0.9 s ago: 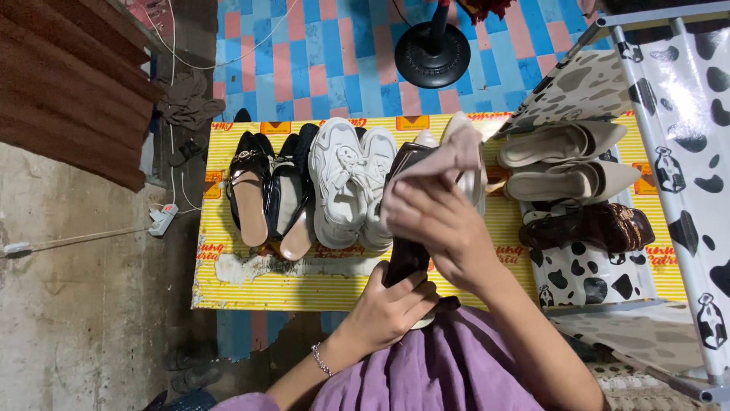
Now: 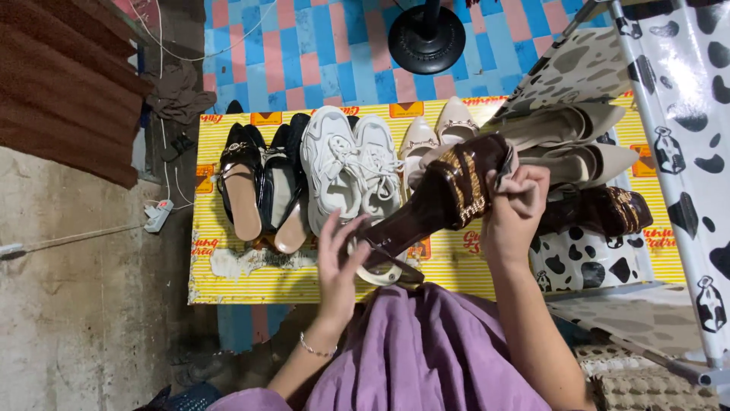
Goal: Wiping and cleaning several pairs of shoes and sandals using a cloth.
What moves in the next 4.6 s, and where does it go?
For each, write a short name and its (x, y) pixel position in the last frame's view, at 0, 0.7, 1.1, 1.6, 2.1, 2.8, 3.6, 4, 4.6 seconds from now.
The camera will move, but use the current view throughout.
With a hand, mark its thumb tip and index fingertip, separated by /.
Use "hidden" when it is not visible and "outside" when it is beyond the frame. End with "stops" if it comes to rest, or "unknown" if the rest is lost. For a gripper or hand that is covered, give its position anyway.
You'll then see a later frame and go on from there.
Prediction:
dark brown heeled sandal with gold-trimmed straps: (431, 208) (408, 191) (407, 199) (354, 238) (411, 225) (397, 258) (381, 246) (393, 239) (395, 215)
pale pink cleaning cloth: (516, 185) (426, 195) (426, 201) (499, 193) (448, 217) (428, 276) (436, 231) (442, 242) (452, 220)
left hand: (372, 252)/(343, 203) (374, 256)/(362, 225) (373, 262)/(363, 230) (344, 239)/(321, 192) (386, 242)/(344, 190) (411, 272)/(393, 236) (393, 273)/(400, 255) (380, 282)/(386, 233) (378, 250)/(377, 233)
right hand: (494, 177)/(519, 183) (414, 240)/(407, 201) (418, 240)/(410, 195) (513, 214)/(516, 209) (416, 226)/(431, 185) (432, 290)/(412, 232) (419, 246)/(416, 230) (447, 216)/(437, 211) (454, 249)/(443, 232)

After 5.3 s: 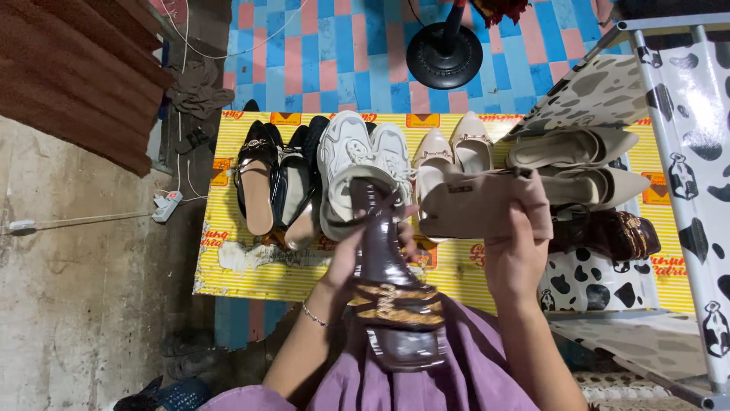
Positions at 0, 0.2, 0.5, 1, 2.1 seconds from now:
dark brown heeled sandal with gold-trimmed straps: (388, 274) (419, 252) (383, 231) (410, 254) (413, 295)
pale pink cleaning cloth: (485, 205) (498, 195) (421, 242) (450, 229) (468, 278)
left hand: (364, 218)/(411, 209) (400, 236)/(408, 220) (395, 251)/(399, 229) (402, 243)/(382, 216) (413, 316)/(428, 213)
right hand: (518, 209)/(528, 176) (518, 207)/(523, 194) (436, 280)/(413, 248) (445, 247)/(438, 213) (468, 300)/(465, 277)

